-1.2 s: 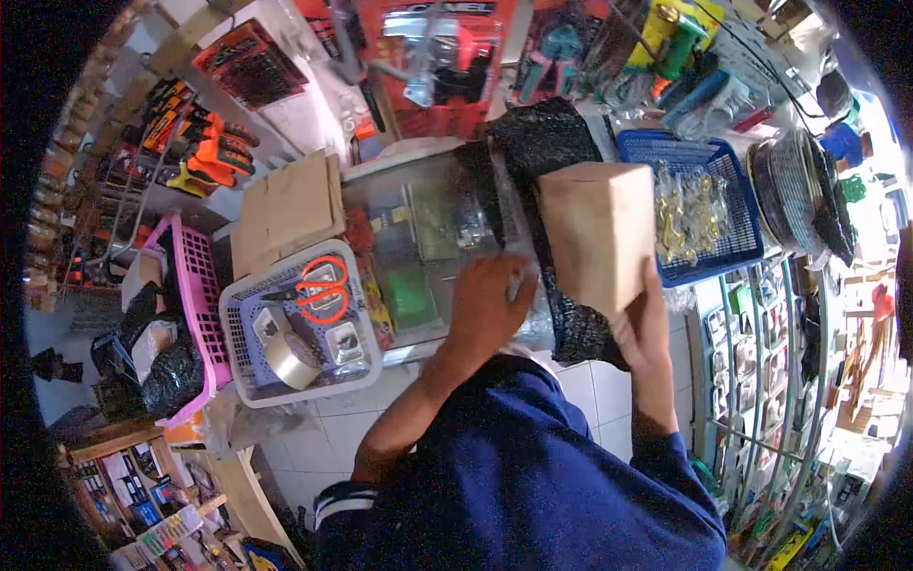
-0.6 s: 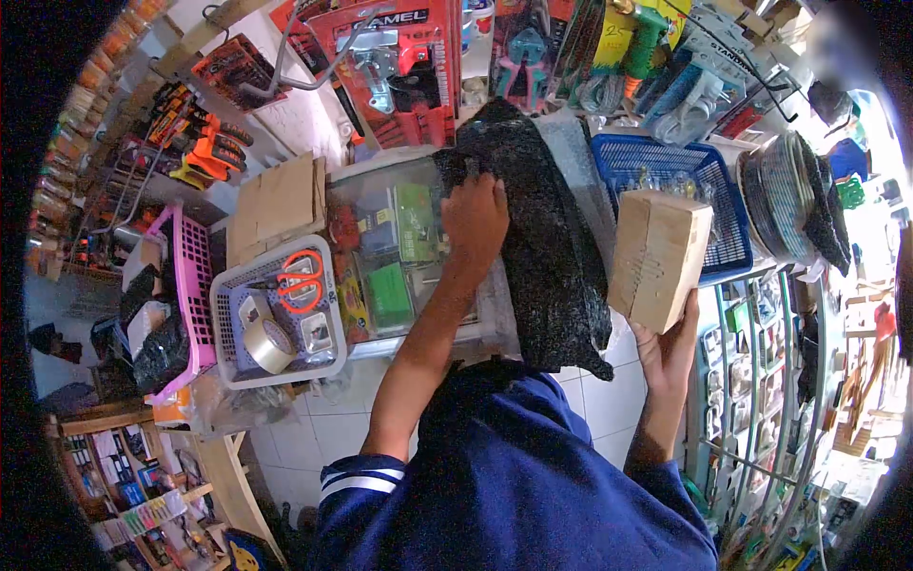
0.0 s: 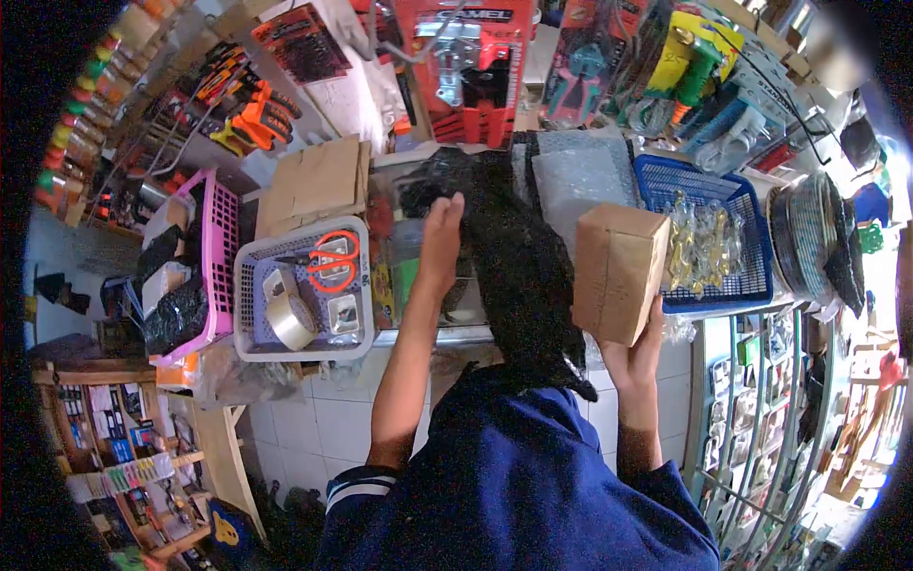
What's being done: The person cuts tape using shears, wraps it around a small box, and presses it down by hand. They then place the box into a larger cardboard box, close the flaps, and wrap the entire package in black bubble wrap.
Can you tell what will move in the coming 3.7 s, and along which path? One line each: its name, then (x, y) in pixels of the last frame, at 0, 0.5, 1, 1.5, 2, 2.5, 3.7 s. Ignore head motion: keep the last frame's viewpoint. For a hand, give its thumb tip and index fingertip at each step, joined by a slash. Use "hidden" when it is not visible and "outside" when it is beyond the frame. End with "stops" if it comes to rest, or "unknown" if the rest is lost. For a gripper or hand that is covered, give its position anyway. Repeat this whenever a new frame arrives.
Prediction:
small brown cardboard box: (619, 273) (687, 302) (693, 313) (709, 320) (618, 254) (616, 249) (522, 235)
black bubble wrap sheet: (516, 268) (578, 231) (587, 255) (601, 269) (459, 307) (447, 286) (429, 246)
left hand: (459, 200)/(463, 212) (549, 177)/(554, 187) (590, 224)/(565, 223) (590, 249)/(589, 234) (389, 274)/(395, 253) (426, 246)/(425, 244) (470, 296)/(427, 252)
right hand: (654, 297)/(627, 272) (698, 331)/(673, 299) (649, 341)/(689, 319) (696, 347)/(688, 316) (642, 273)/(612, 246) (643, 269)/(613, 242) (563, 247)/(514, 229)

